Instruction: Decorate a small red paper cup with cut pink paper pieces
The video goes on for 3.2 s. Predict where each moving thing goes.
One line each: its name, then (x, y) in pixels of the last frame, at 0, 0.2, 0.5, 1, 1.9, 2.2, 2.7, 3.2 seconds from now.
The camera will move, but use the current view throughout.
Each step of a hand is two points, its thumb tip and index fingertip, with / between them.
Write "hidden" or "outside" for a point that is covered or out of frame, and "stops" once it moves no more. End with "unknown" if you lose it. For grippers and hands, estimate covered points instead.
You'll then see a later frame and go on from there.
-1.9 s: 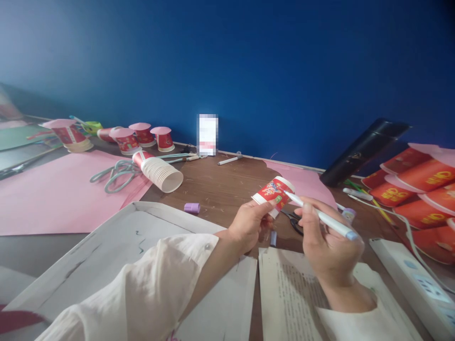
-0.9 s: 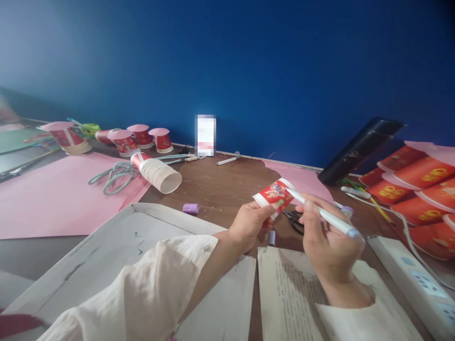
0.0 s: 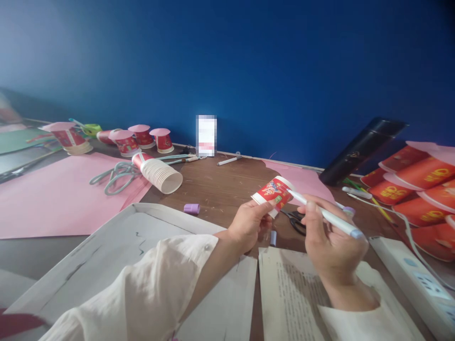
small red paper cup: (274, 194) (274, 194) (274, 194) (275, 195) (274, 196) (274, 196) (275, 195) (283, 198)
white marker with light blue end: (324, 214) (324, 214) (325, 214) (325, 212) (323, 213) (321, 213) (320, 214) (323, 201)
right hand: (309, 206)/(304, 199) (308, 205)/(304, 198) (309, 206)/(305, 198) (313, 205)/(308, 196) (309, 205)/(304, 198) (307, 206)/(302, 198) (305, 207)/(300, 201) (317, 191)/(313, 185)

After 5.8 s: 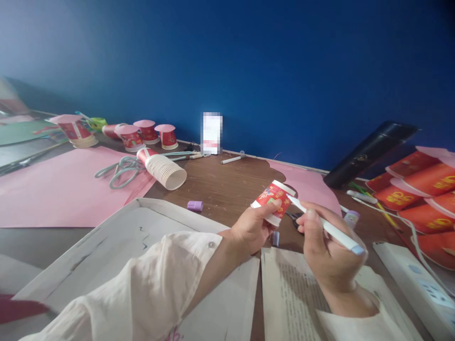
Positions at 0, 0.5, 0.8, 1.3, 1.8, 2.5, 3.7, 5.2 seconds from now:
white marker with light blue end: (325, 224) (324, 226) (324, 226) (323, 227) (323, 227) (346, 219) (335, 220) (329, 222)
left hand: (284, 198)/(286, 197) (283, 199)/(284, 197) (284, 199)/(285, 197) (285, 199)/(285, 198) (284, 199)/(284, 199) (275, 194)/(280, 198) (290, 206)/(289, 204) (291, 206)/(290, 203)
right hand: (308, 214)/(303, 203) (307, 214)/(302, 204) (308, 214)/(302, 205) (306, 215)/(299, 207) (306, 215)/(299, 207) (328, 209)/(335, 190) (317, 209)/(307, 204) (310, 209)/(303, 208)

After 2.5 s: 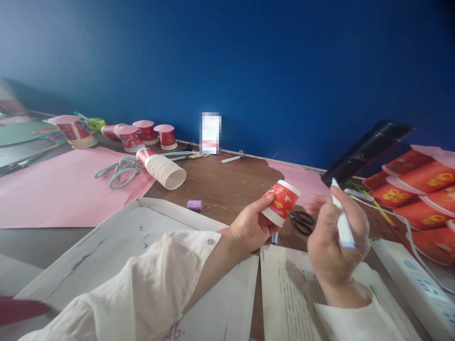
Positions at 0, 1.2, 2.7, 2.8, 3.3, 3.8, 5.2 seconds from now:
white marker with light blue end: (341, 216) (331, 217) (326, 218) stops
left hand: (273, 193)/(278, 197) (288, 204)/(287, 202) (288, 204)/(287, 202) (288, 204)/(287, 202) (284, 202)/(283, 200) (283, 201)/(283, 199) (280, 199)/(281, 199)
right hand: (324, 206)/(331, 187) (313, 206)/(304, 201) (307, 207)/(300, 205) stops

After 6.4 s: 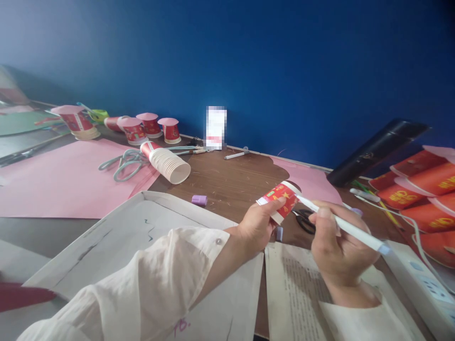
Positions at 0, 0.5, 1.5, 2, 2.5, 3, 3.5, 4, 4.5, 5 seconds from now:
white marker with light blue end: (341, 224) (327, 220) (327, 220) (327, 220) (336, 218) stops
right hand: (320, 210)/(309, 215) (309, 209)/(300, 203) (308, 210)/(300, 205) (310, 209)/(301, 205) (318, 206)/(307, 211) (318, 205)/(308, 207) (316, 204)/(307, 202) (315, 205)/(305, 205) stops

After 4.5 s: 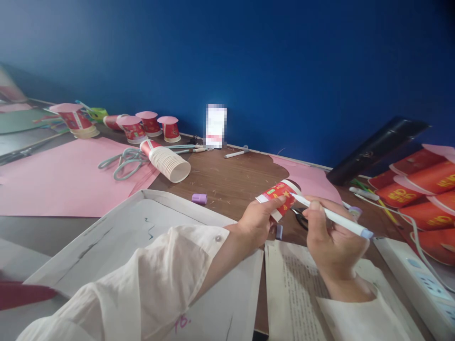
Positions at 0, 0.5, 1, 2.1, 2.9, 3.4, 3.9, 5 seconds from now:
small red paper cup: (279, 199) (278, 198) (278, 198) (279, 199) (278, 200) (278, 200) (281, 198) (293, 198)
white marker with light blue end: (332, 215) (332, 215) (334, 217) (332, 214) (328, 215) (326, 215) (346, 218) (321, 206)
left hand: (290, 195)/(287, 197) (286, 193)/(285, 195) (288, 194)/(285, 194) (289, 196)/(286, 198) (288, 197)/(285, 197) (286, 196)/(285, 197) (285, 194)/(282, 193) (282, 187)/(293, 191)
right hand: (315, 204)/(305, 207) (315, 203)/(305, 205) (316, 204)/(306, 208) (315, 202)/(306, 202) (313, 205)/(303, 201) (309, 205)/(300, 201) (329, 205)/(314, 206) (310, 191)/(293, 188)

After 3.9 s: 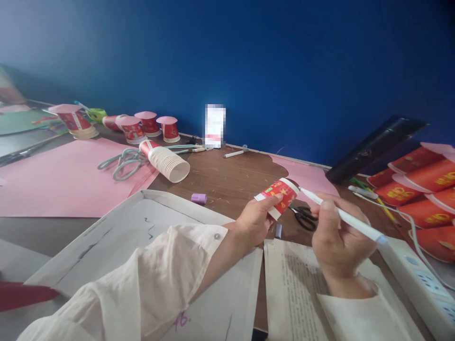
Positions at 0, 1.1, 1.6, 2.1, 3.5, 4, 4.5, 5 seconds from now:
small red paper cup: (279, 197) (291, 197) (301, 195) (299, 188) (285, 180) stops
white marker with light blue end: (343, 216) (319, 205) (327, 206) (335, 207) (345, 210) (325, 213) stops
left hand: (283, 193)/(281, 192) (281, 186)/(291, 190) (313, 216)/(311, 208) (309, 212)/(307, 203) (285, 196)/(286, 198) stops
right hand: (327, 203)/(312, 205) (308, 189)/(292, 187) unknown

